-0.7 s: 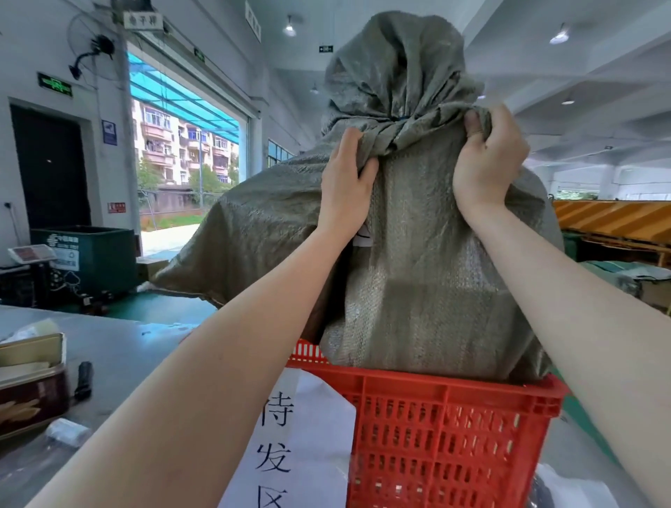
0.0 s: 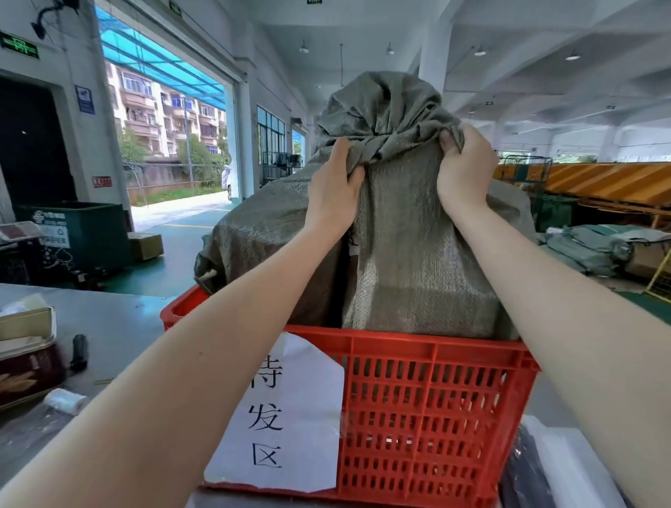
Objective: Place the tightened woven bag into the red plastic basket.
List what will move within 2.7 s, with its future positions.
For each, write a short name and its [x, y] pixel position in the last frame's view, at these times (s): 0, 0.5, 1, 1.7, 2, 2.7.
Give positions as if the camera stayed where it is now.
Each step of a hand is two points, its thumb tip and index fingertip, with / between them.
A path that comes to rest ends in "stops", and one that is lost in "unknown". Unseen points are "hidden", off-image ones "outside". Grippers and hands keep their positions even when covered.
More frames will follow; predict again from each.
tied gray-green woven bag: [377, 236] [378, 234] [374, 251] [373, 263] [360, 278] [363, 304]
left hand: [354, 164]/[352, 152] [348, 139]/[347, 125] [364, 184]/[361, 182] [377, 216]/[347, 171] [330, 243]/[317, 241] [315, 270]/[307, 257]
right hand: [447, 130]/[445, 152] [442, 105]/[451, 131] [427, 170]/[429, 180] [429, 184]/[424, 181] [394, 219]/[388, 227] [359, 277]/[372, 255]

